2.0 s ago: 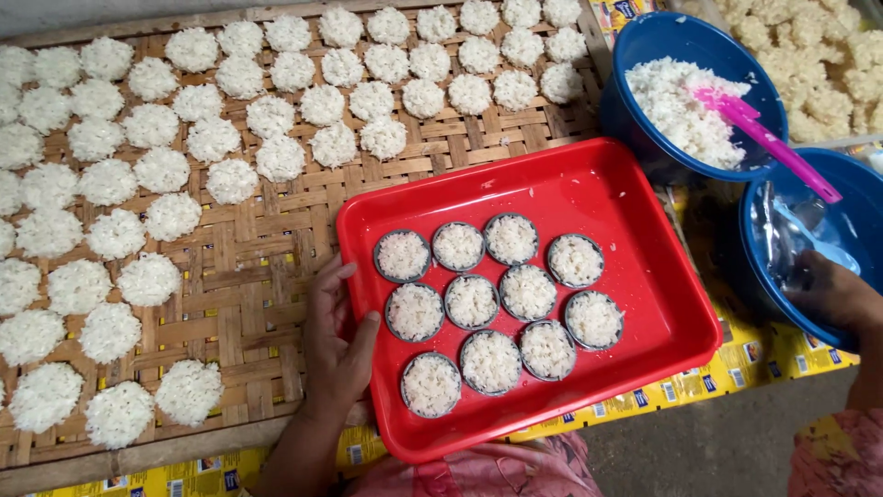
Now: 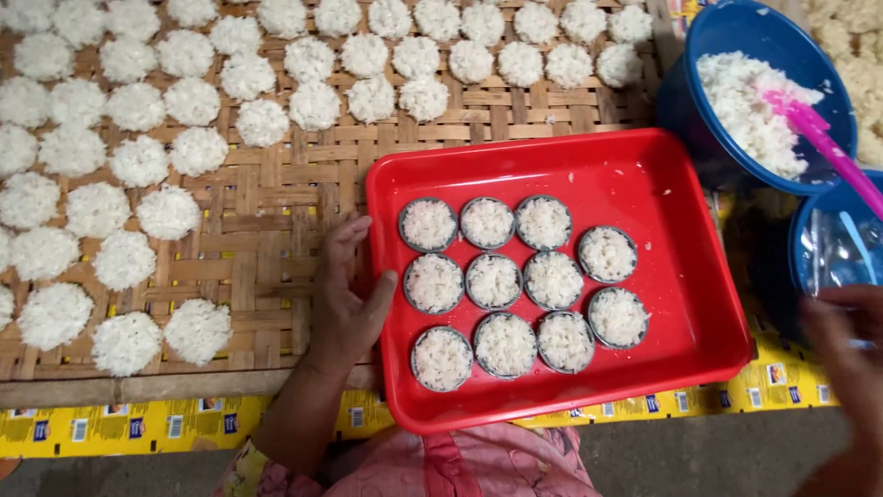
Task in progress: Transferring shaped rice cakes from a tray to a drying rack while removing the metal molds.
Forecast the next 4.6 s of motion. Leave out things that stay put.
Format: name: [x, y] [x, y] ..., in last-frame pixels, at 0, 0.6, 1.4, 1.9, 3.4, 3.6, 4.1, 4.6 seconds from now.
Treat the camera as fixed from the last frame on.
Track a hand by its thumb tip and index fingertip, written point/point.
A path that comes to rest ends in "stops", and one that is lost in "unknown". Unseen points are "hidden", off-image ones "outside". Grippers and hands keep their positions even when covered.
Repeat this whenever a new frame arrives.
red plastic tray: [555, 279] [525, 314] stops
metal ring mold: [606, 254] [606, 254] [572, 294] [590, 294] [697, 241] stops
metal ring mold: [542, 222] [542, 222] [542, 222] [542, 222] [518, 252] [523, 252] [694, 206] [711, 254]
left hand: [391, 274]/[367, 218] [353, 288]/[324, 229] [359, 282]/[331, 235] [355, 287]/[331, 235] [354, 282]/[330, 247] [353, 281]/[331, 247] [345, 291]/[328, 247] [345, 293]/[324, 253]
right hand: [779, 307]/[795, 293] [780, 318]/[784, 294] [567, 333]/[588, 269] [602, 284]/[604, 263] [541, 281]/[504, 232] [542, 282]/[518, 221] [719, 205]/[722, 180] [748, 231]/[748, 231]

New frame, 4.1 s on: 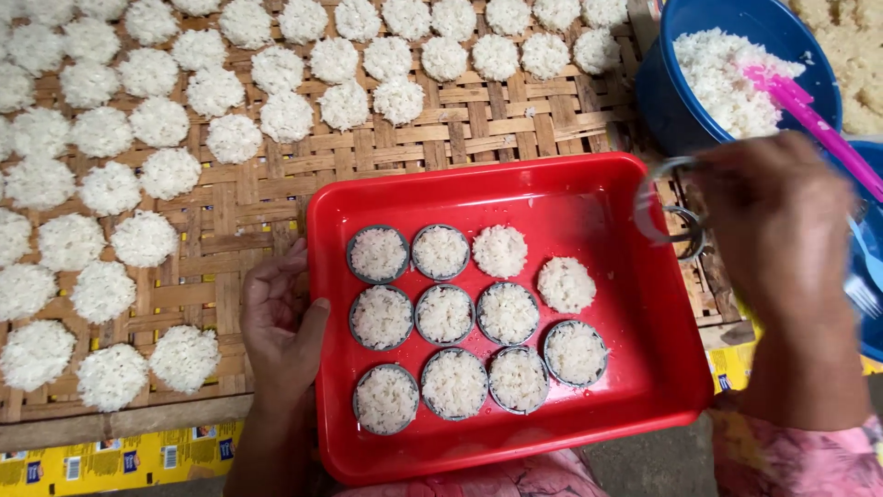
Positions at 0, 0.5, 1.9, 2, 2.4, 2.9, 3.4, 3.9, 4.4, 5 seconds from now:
red plastic tray: [505, 315] [504, 317] [482, 305] [484, 308] [484, 313] [484, 313] [487, 312] [488, 306] stops
metal ring mold: [671, 202] [691, 247] stops
metal ring mold: [574, 352] [574, 352] [702, 294] [694, 296] stops
metal ring mold: [506, 313] [506, 313] [506, 313] [506, 313] [483, 308] [487, 308] [637, 216] [647, 209] [656, 203] [656, 203]
metal ring mold: [443, 313] [443, 313] [443, 313] [443, 313] [443, 313] [443, 313] [443, 313] [443, 313] [424, 321] [656, 156]
left hand: [323, 307]/[301, 264] [322, 309]/[296, 270] [299, 312]/[270, 276] [300, 312]/[269, 277] [303, 311]/[272, 280] [300, 315]/[271, 278] [302, 314]/[272, 276] [303, 314]/[274, 275] [310, 304]/[279, 278] [312, 331]/[257, 266]
right hand: [702, 195]/[703, 169] [734, 218]/[735, 217] [724, 286]/[727, 260] [714, 276]/[717, 248] [480, 340]/[507, 284] [484, 346]/[502, 268] [663, 204]/[668, 185] [606, 238]/[595, 206] [451, 326]/[410, 295] [687, 151]/[690, 127]

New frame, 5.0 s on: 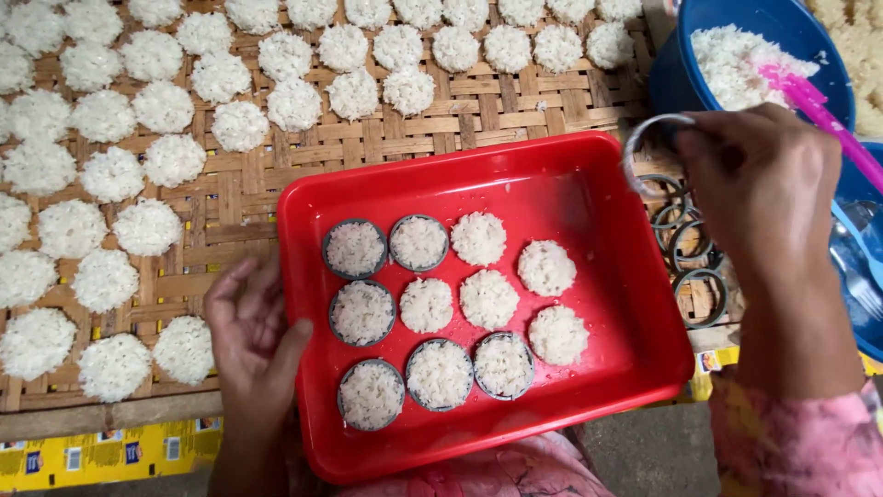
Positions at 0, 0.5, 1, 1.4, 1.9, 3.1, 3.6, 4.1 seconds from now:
metal ring mold: [418, 243] [418, 243] [418, 243] [409, 247] [407, 245] [691, 193] stops
left hand: [306, 328]/[251, 261] [305, 369]/[265, 308] [305, 368]/[270, 307] [303, 364]/[268, 302] [302, 365]/[271, 302] stops
right hand: [691, 150]/[695, 126] [695, 155]/[693, 162] [602, 177]/[593, 166] [429, 267]/[392, 220] [429, 259]/[400, 207] [728, 190]/[726, 178] [370, 265]/[332, 222] [371, 266]/[332, 221]

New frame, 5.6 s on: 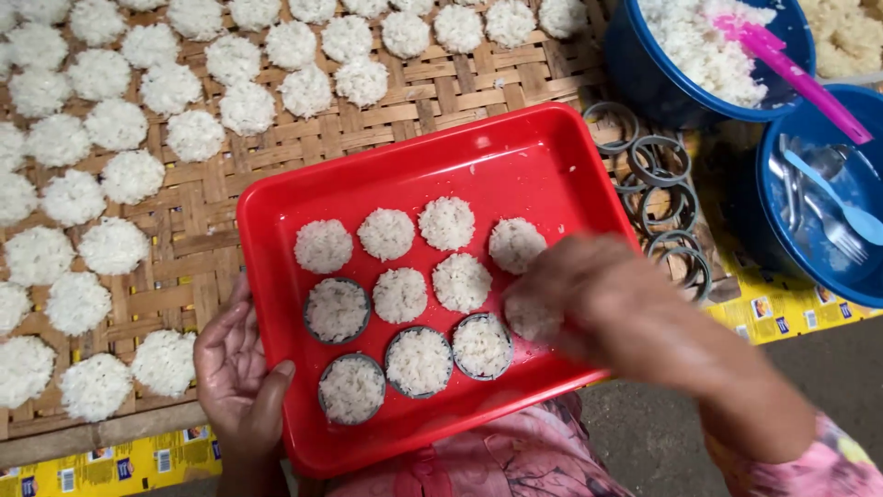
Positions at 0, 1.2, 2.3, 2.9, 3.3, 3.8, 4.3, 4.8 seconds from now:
metal ring mold: [481, 347] [665, 251] [680, 237] stops
metal ring mold: [418, 362] [418, 362] [411, 371] [424, 390] [656, 253] [674, 246] hidden hidden
right hand: [565, 332]/[534, 287] [687, 239]/[683, 215] [418, 364]/[395, 349] [432, 373]/[419, 359] [682, 227]/[677, 211] [677, 211]/[679, 198] [342, 321]/[302, 300] [331, 321]/[312, 306]

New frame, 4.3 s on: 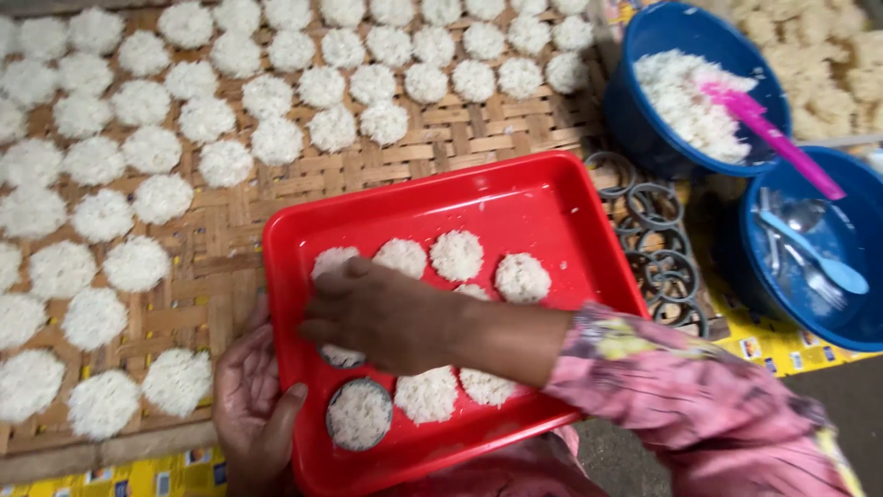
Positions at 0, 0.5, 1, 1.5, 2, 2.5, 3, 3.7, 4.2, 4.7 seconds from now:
red plastic tray: [458, 326] [449, 323] [450, 320] [445, 310] [467, 315] [469, 324] [467, 320] [458, 322] [464, 318] [472, 316]
metal ring mold: [342, 348] [351, 343] [355, 353] [683, 224] [680, 257] [680, 257] [680, 257] hidden hidden hidden
metal ring mold: [359, 414] [359, 414] [359, 414] [359, 414] [359, 414] [353, 434] [481, 334] [645, 206] [619, 221] [619, 221]
left hand: [297, 394]/[270, 331] [299, 395]/[269, 338] [298, 394]/[271, 337] [292, 395]/[261, 339] [301, 386]/[271, 323] [301, 389]/[276, 332] [295, 385]/[274, 332] [294, 396]/[269, 342] [294, 389]/[271, 333] [302, 426]/[284, 380]
right hand: [352, 346]/[315, 325] [339, 346]/[322, 330] [339, 345]/[337, 339] [710, 204]/[702, 191] [491, 324]/[465, 317] [350, 422]/[336, 404] [366, 434]/[354, 423] [675, 193]/[670, 186] [696, 150]/[715, 134] [535, 284]/[515, 238]

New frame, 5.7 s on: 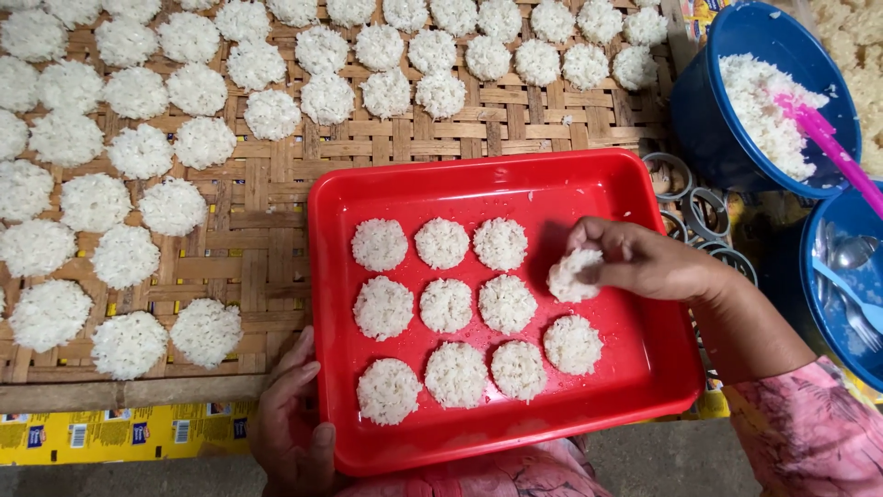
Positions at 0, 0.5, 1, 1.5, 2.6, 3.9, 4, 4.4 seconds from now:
red plastic tray: [502, 309] [480, 310] [403, 336] [405, 327] [474, 297] [423, 328] [425, 328] [442, 306]
round white rice cake: [575, 273] [435, 201] [199, 265] [197, 282] stops
round white rice cake: [441, 243] [441, 243] hidden hidden [445, 253] [225, 209] [225, 202] [225, 202]
left hand: [329, 420]/[316, 370] [336, 419]/[325, 373] [287, 448]/[292, 412] [295, 433]/[296, 404] [310, 404]/[310, 378] [297, 419]/[290, 397] [301, 418]/[290, 396] [313, 413]/[304, 387]
right hand: [586, 278]/[570, 266] [447, 170]/[420, 171] [197, 254]/[188, 240] [208, 267]/[194, 254] [467, 268]/[439, 243] [259, 197]/[233, 191] [264, 183]/[239, 188] [400, 262]/[345, 234]

